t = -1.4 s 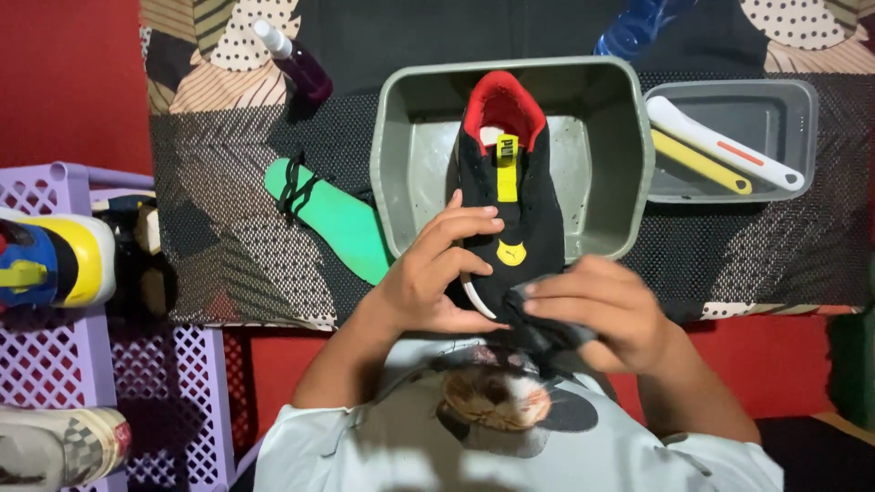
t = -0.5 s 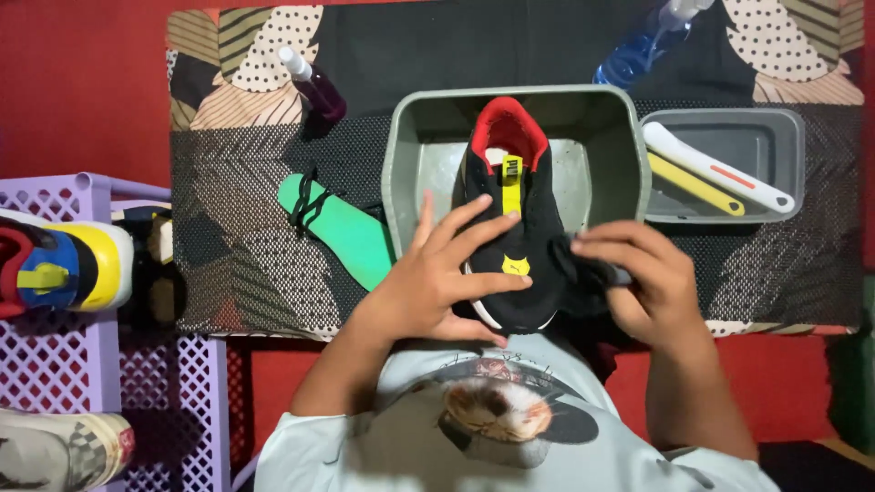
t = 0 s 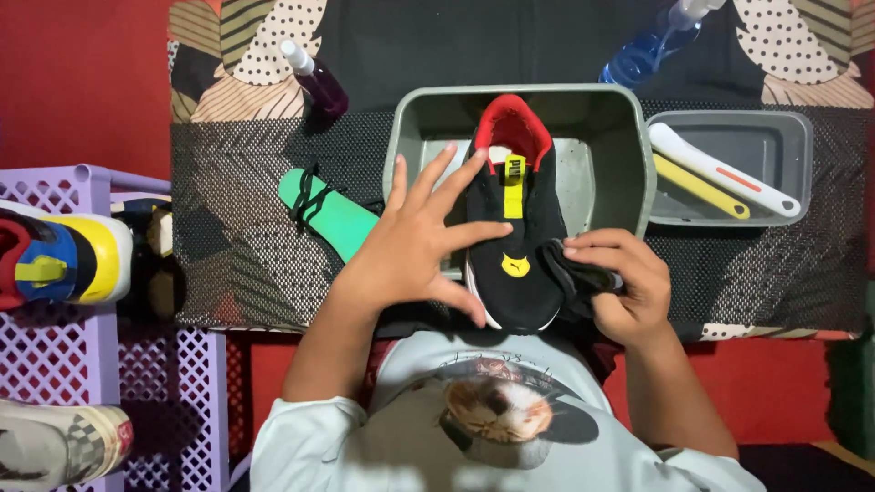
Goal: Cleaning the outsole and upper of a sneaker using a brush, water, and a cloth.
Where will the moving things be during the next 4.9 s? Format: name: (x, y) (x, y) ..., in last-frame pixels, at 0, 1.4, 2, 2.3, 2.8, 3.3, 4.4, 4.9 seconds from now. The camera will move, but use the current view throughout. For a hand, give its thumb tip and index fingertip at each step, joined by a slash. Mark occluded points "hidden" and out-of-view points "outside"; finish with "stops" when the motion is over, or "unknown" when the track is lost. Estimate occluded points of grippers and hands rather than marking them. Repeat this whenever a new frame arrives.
dark grey cloth: (577, 276) (576, 278) (577, 278) (596, 271) (605, 229) (576, 260) (576, 271) (588, 269)
left hand: (486, 325)/(510, 230) (507, 160)/(487, 194) (500, 166)/(495, 176) (548, 157)/(544, 142) (547, 158)/(520, 176) (550, 158)/(519, 172) (537, 158)/(520, 188) (541, 155)/(522, 182)
right hand: (604, 280)/(571, 257) (585, 263)/(564, 257) (590, 263)/(564, 256) (623, 266)/(590, 234) (623, 199)/(599, 163) (574, 226)/(534, 216) (577, 242)/(536, 242) (595, 241)/(558, 231)

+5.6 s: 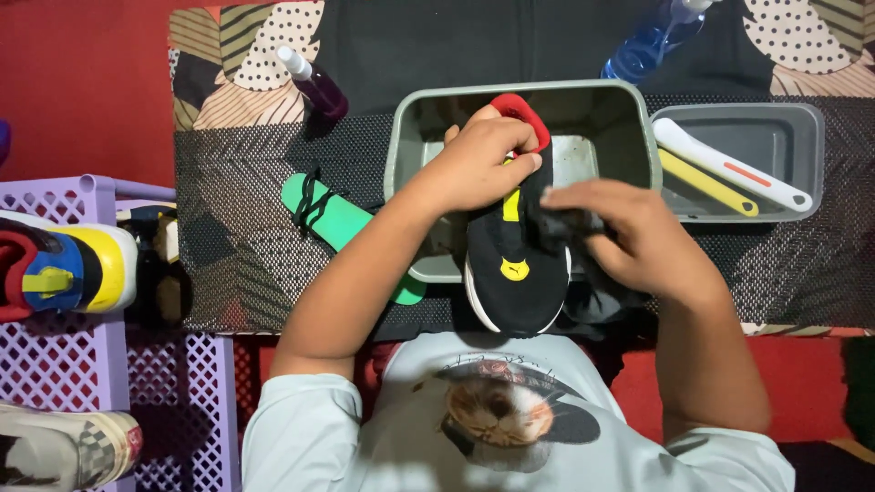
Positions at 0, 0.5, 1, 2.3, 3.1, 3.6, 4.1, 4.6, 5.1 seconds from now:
dark grey cloth: (588, 257) (594, 244) (580, 248) (580, 294) (575, 313) (612, 352) (576, 233) (552, 280) (535, 294)
left hand: (536, 158)/(525, 167) (534, 165)/(524, 170) (529, 158)/(524, 168) (535, 155)/(514, 166) (536, 155)/(513, 166) (533, 146)/(520, 161) (497, 170)/(509, 165) stops
right hand: (600, 227)/(547, 197) (569, 151)/(553, 145) (586, 222)/(546, 195) (610, 276)/(558, 255) (614, 297)/(558, 274) (650, 337)/(595, 324) (593, 222)/(554, 192) (507, 204)/(476, 184) (531, 268)/(498, 269)

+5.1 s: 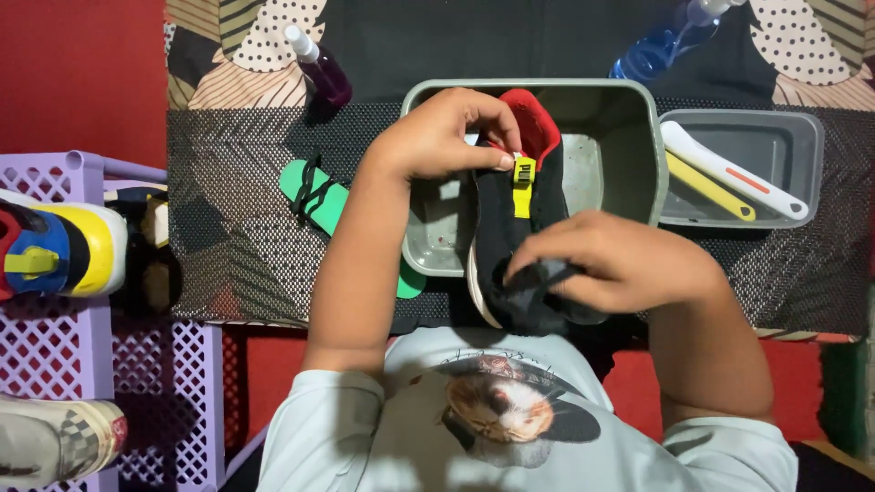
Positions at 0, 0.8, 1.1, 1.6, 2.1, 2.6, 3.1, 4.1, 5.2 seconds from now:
dark grey cloth: (544, 294) (551, 330) (580, 290) (601, 293) (601, 329) (640, 353) (590, 351) (604, 339) (603, 279)
left hand: (510, 167)/(515, 158) (509, 163)/(515, 151) (515, 161)/(517, 156) (519, 347)/(536, 283) (522, 345)/(540, 295) (521, 345)/(526, 264) (509, 361)/(508, 269) (492, 314)/(517, 239) (524, 345)/(539, 283)
right hand: (542, 267)/(507, 267) (563, 310)/(527, 318) (611, 288)/(572, 276) (628, 278)/(591, 256) (623, 323)/(583, 310) (653, 332)/(627, 333) (606, 321)/(564, 317) (624, 315)/(586, 310) (631, 253)/(611, 225)

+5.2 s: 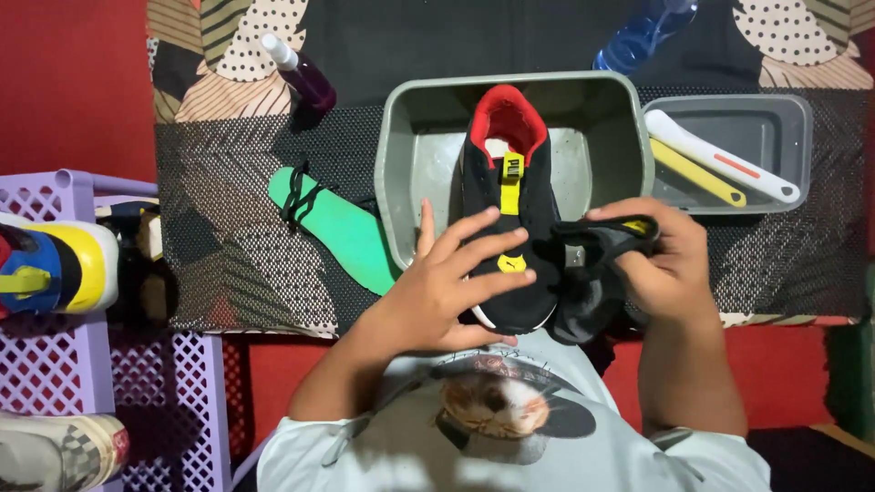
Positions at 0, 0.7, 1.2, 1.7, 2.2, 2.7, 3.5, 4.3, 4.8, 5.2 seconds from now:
black Puma sneaker with red lining: (509, 209) (514, 205) (515, 207) (515, 209) (512, 209) (509, 207) (505, 205) (511, 199) (493, 186) (486, 188)
dark grey cloth: (595, 271) (533, 328) (553, 333) (596, 302) (574, 323) (482, 319) (521, 346) (620, 334) (602, 327) (595, 326)
left hand: (517, 339)/(529, 277) (512, 328)/(525, 259) (513, 331)/(522, 262) (502, 310)/(532, 312) (499, 322)/(505, 281) (483, 289)/(459, 255) (488, 296)/(462, 267) (481, 304)/(500, 294) (450, 273)/(437, 258) (436, 280)/(423, 263)
right hand: (622, 243)/(601, 216) (583, 373)/(515, 338) (595, 367)/(546, 330) (623, 302)/(600, 284) (604, 372)/(555, 318) (481, 294)/(469, 293) (540, 353)/(500, 329) (635, 329)/(619, 330) (623, 324)/(601, 325) (616, 324)/(592, 321)

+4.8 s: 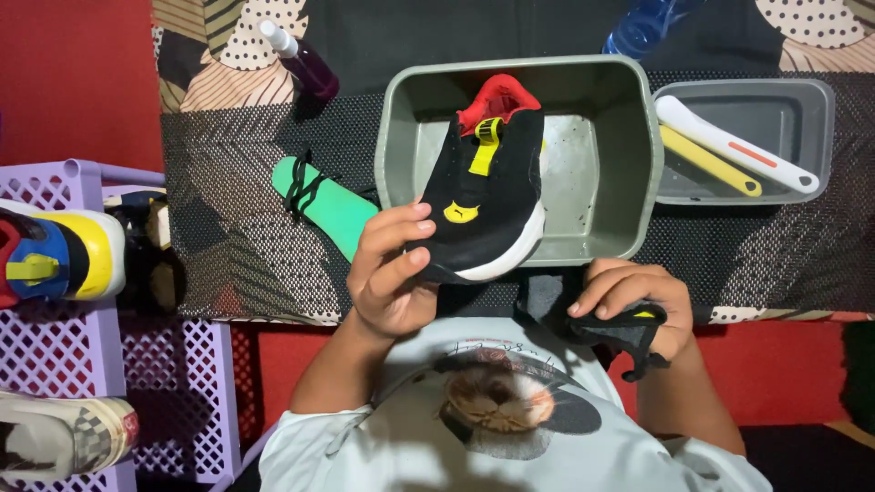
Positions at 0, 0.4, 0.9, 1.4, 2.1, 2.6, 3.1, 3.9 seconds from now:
black Puma sneaker with red lining: (483, 180) (476, 183) (511, 224) stops
dark grey cloth: (602, 323) (594, 322) (664, 307) (671, 371) (681, 295) (719, 139) (519, 111) (317, 228)
left hand: (444, 268)/(430, 253) (430, 275)/(416, 258) (503, 330)/(505, 334) (557, 434)/(585, 359) (511, 303)/(561, 220) (565, 222)/(577, 181) (471, 167)/(489, 159) (312, 257)/(296, 201)
right hand: (623, 320)/(600, 321) (615, 320)/(592, 316) (714, 306)/(695, 275) (764, 333)/(763, 305) (859, 59)/(858, 16) unknown

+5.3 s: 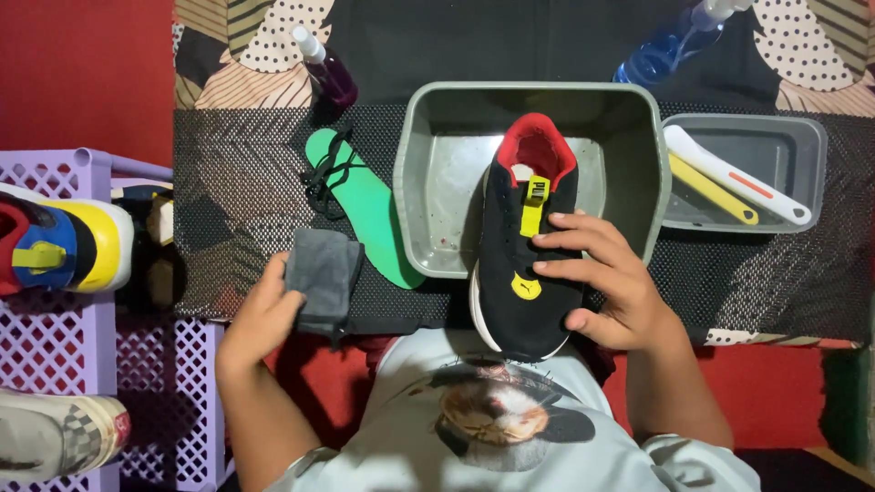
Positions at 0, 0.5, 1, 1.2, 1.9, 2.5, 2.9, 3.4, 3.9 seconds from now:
dark grey cloth: (323, 279) (287, 274) stops
green insole with blue underside: (365, 208) (365, 208) (355, 192) (355, 190) (336, 164) (370, 152) stops
left hand: (299, 296)/(303, 256) (410, 302)/(402, 221) (378, 278)/(399, 238) (385, 268)/(399, 237) (311, 190)/(320, 169) (405, 185)/(367, 147) (389, 154)/(394, 155) (380, 157)/(380, 183) (362, 160)/(360, 139)

